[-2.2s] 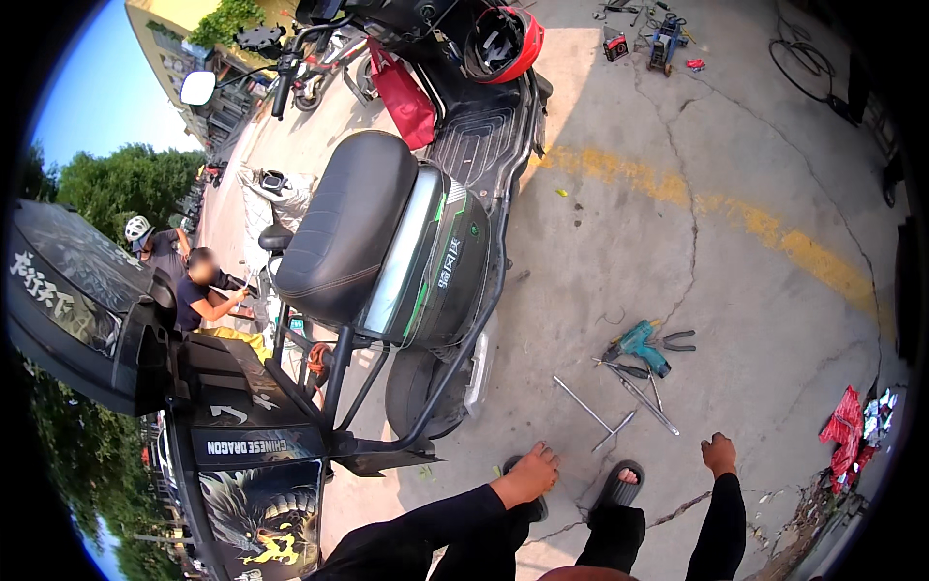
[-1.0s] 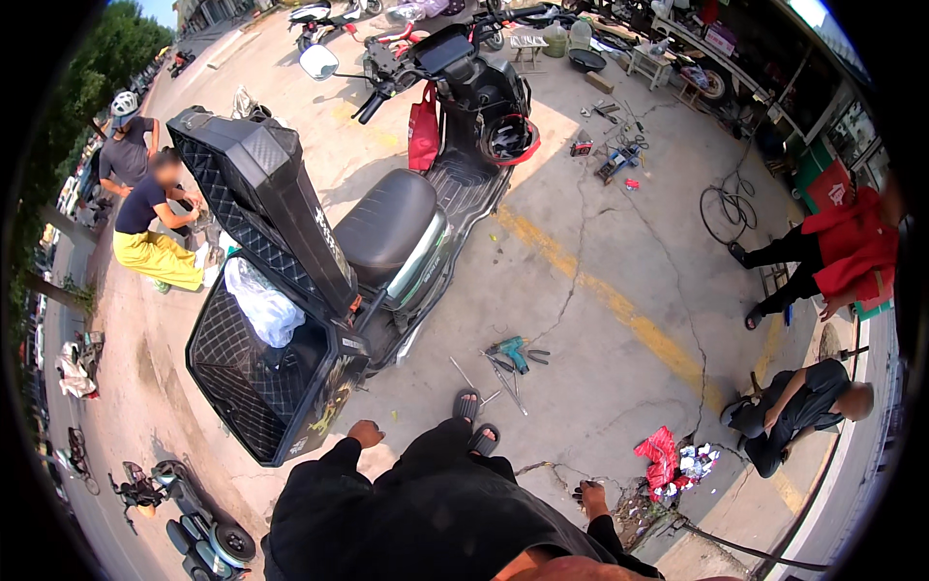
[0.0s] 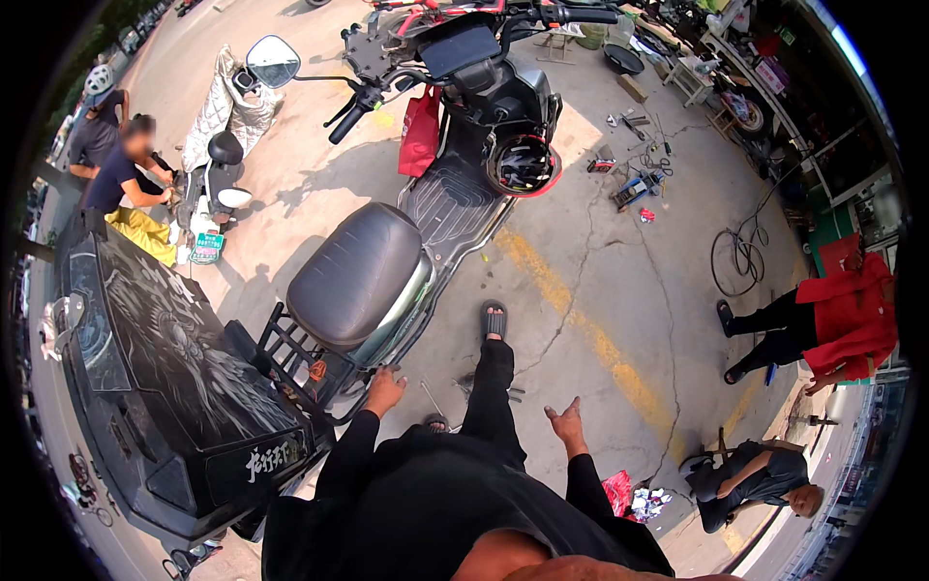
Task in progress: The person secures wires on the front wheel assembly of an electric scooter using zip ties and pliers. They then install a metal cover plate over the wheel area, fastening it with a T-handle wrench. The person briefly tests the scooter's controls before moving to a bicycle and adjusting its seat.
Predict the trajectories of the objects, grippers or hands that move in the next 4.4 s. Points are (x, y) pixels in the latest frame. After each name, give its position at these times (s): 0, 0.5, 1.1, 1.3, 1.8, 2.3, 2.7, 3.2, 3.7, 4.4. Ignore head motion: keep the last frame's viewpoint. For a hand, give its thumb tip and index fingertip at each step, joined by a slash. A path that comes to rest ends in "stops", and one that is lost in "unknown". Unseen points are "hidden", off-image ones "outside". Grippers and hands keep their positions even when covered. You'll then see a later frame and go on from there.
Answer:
left hand: (405, 380)/(397, 367) (345, 192)/(340, 186) (330, 132)/(326, 128) (340, 129)/(334, 124) (334, 128)/(327, 123) (338, 129)/(332, 124) (333, 136)/(330, 134) (331, 140)/(327, 137) (332, 141)/(328, 129) (333, 139)/(325, 123)
right hand: (545, 409)/(580, 399) (576, 34)/outside (593, 38)/(575, 11) (596, 37)/(575, 9) (587, 44)/(585, 38) (593, 38)/(592, 29) stops

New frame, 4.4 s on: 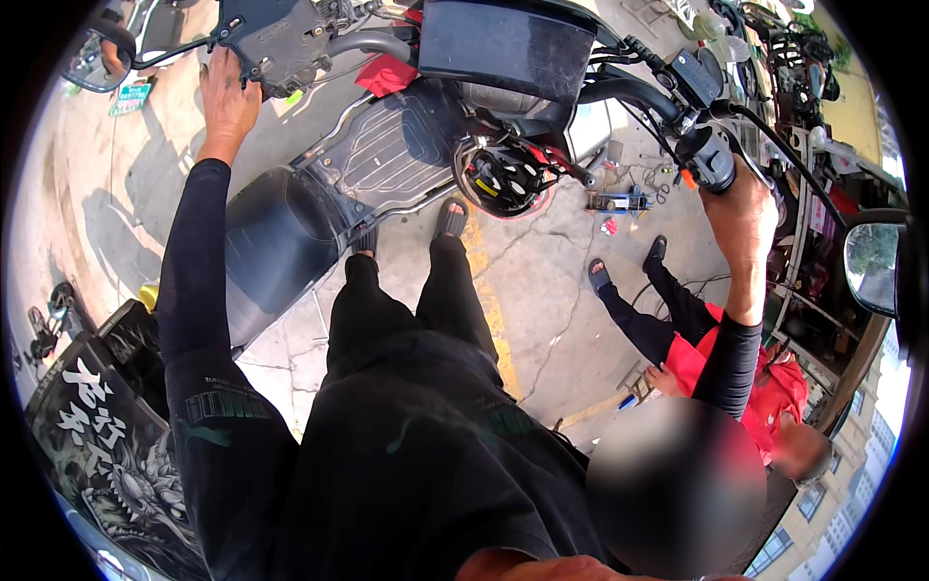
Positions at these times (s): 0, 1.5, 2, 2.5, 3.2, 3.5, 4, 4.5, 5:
left hand: (251, 75)/(245, 50) (250, 81)/(248, 61) (253, 75)/(247, 60) (249, 73)/(238, 43) (247, 75)/(238, 46) (248, 73)/(236, 45) (255, 70)/(245, 51) (259, 54)/(258, 49) (348, 320)/(321, 313)
right hand: (712, 184)/(724, 168) (719, 185)/(732, 177) (721, 186)/(733, 177) (719, 189)/(733, 176) (720, 187)/(733, 175) (720, 183)/(734, 172) (702, 195)/(711, 177) (707, 192)/(712, 171) (715, 157)/(724, 141)

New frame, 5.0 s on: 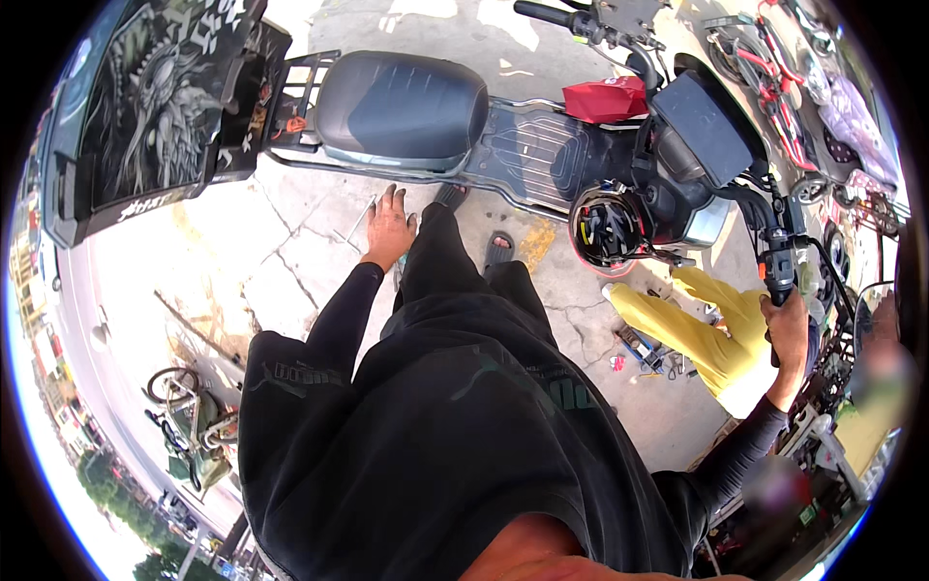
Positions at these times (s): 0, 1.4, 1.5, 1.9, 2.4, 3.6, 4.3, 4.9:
left hand: (413, 217)/(401, 191) (409, 410)/(403, 413) (414, 409)/(406, 411) (411, 374)/(398, 370) (430, 430)/(427, 431) (299, 430)/(299, 427) (224, 261)/(228, 259) (322, 281)/(326, 276)
right hand: (768, 299)/(778, 295) (784, 253)/(824, 244) (781, 266)/(821, 259) (738, 284)/(787, 270) (586, 324)/(591, 317) (346, 324)/(356, 316) (362, 416)/(364, 419) (356, 321)/(368, 317)

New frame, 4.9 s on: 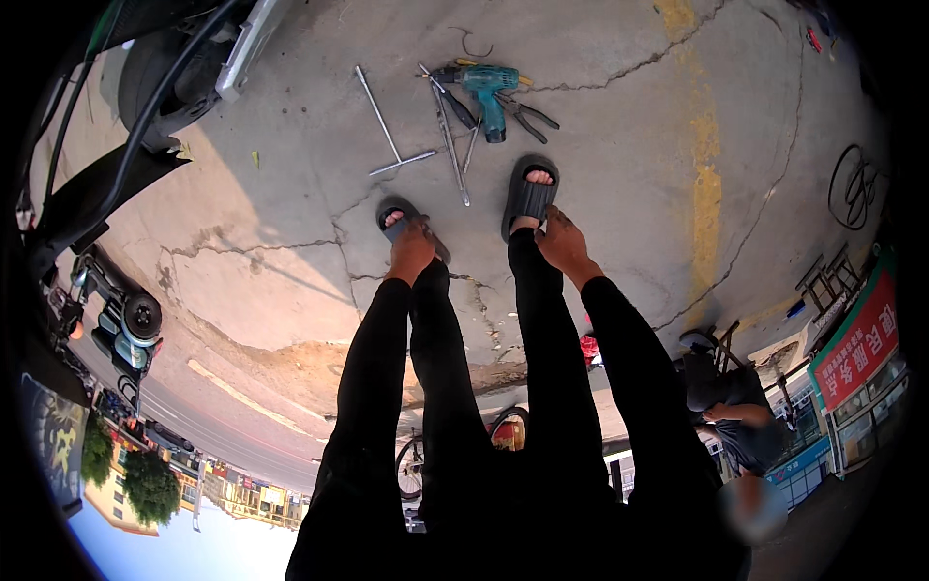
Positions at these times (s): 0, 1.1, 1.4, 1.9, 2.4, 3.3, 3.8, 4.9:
teal cordless drill: (486, 87) (486, 87) (483, 78) (536, 101) (608, 257) (573, 430) (593, 453) (496, 466)
black-handled pliers: (528, 116) (537, 72) (496, 98) (547, 147) (591, 318) hidden hidden hidden
bunch of T-handle wrenches and screwdrivers: (441, 128) (438, 110) (435, 115) (444, 110) (435, 94) (449, 348) (847, 294) (858, 269)
left hand: (428, 232)/(425, 219) (445, 123)/(431, 129) (452, 135)/(425, 139) (452, 132)/(437, 133) (429, 104)/(406, 103) (325, 291)/(316, 272) (775, 177)/(743, 129) (840, 175)/(830, 138)
right hand: (538, 231)/(548, 205) (529, 82)/(542, 77) (481, 103)/(505, 101) (531, 137)/(536, 139) (580, 280)/(585, 283) (547, 433)/(532, 422) (576, 443)/(553, 430) (501, 451)/(464, 421)

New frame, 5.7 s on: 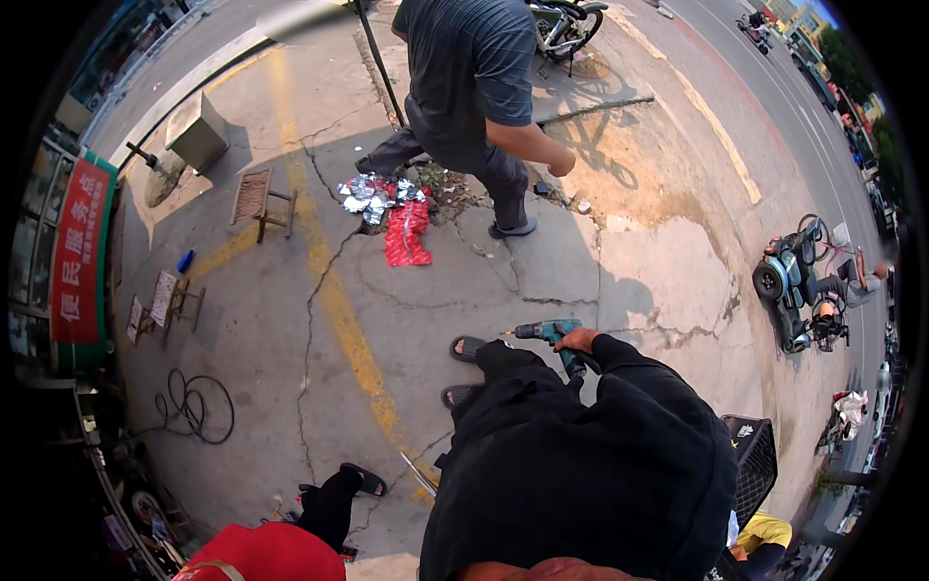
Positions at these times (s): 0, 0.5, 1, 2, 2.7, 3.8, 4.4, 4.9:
teal cordless drill: (557, 334) (553, 316) (548, 290) (566, 301) (575, 322) (553, 296) (457, 296) (309, 357)
bunch of T-handle wrenches and screwdrivers: (424, 478) (418, 467) (408, 449) (380, 407) (384, 381) (404, 411) (407, 456) (369, 490)
left hand: (438, 491)/(440, 496) (438, 483)/(439, 489) (427, 460)/(427, 468) (398, 425)/(393, 432) (397, 401)/(392, 405) (421, 419)/(415, 425) (426, 457)/(428, 464) (382, 488)/(389, 492)
right hand: (553, 351)/(565, 346) (552, 337)/(564, 337) (546, 311)/(556, 314) (552, 324)/(563, 329) (560, 343)/(564, 349) (560, 309)/(565, 318) (486, 290)/(494, 290) (346, 324)/(357, 321)

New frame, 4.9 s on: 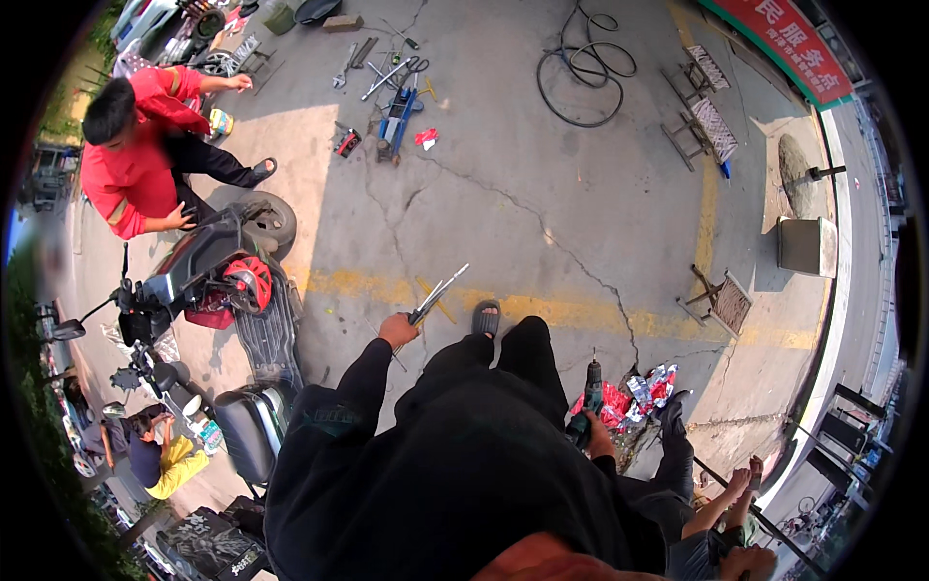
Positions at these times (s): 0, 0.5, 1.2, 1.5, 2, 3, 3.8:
teal cordless drill: (591, 402) (607, 254) outside outside (379, 27) (373, 33) hidden
black-handled pliers: hidden hidden (554, 31) (481, 13) (418, 47) hidden hidden
bunch of T-handle wrenches and screwdrivers: (421, 311) (382, 270) (369, 118) (388, 72) (392, 68) stops
left hand: (418, 331)/(409, 328) (389, 290)/(383, 295) (382, 117)/(381, 122) (398, 70)/(398, 75) (398, 64)/(401, 68) (414, 77)/(419, 85) (589, 38)/(591, 41)
right hand: (588, 410)/(582, 415) (608, 291)/(603, 298) (524, 29)/(534, 37) (458, 15)/(468, 21) (401, 51)/(409, 51) (443, 3)/(446, 5) (381, 36)/(383, 35)

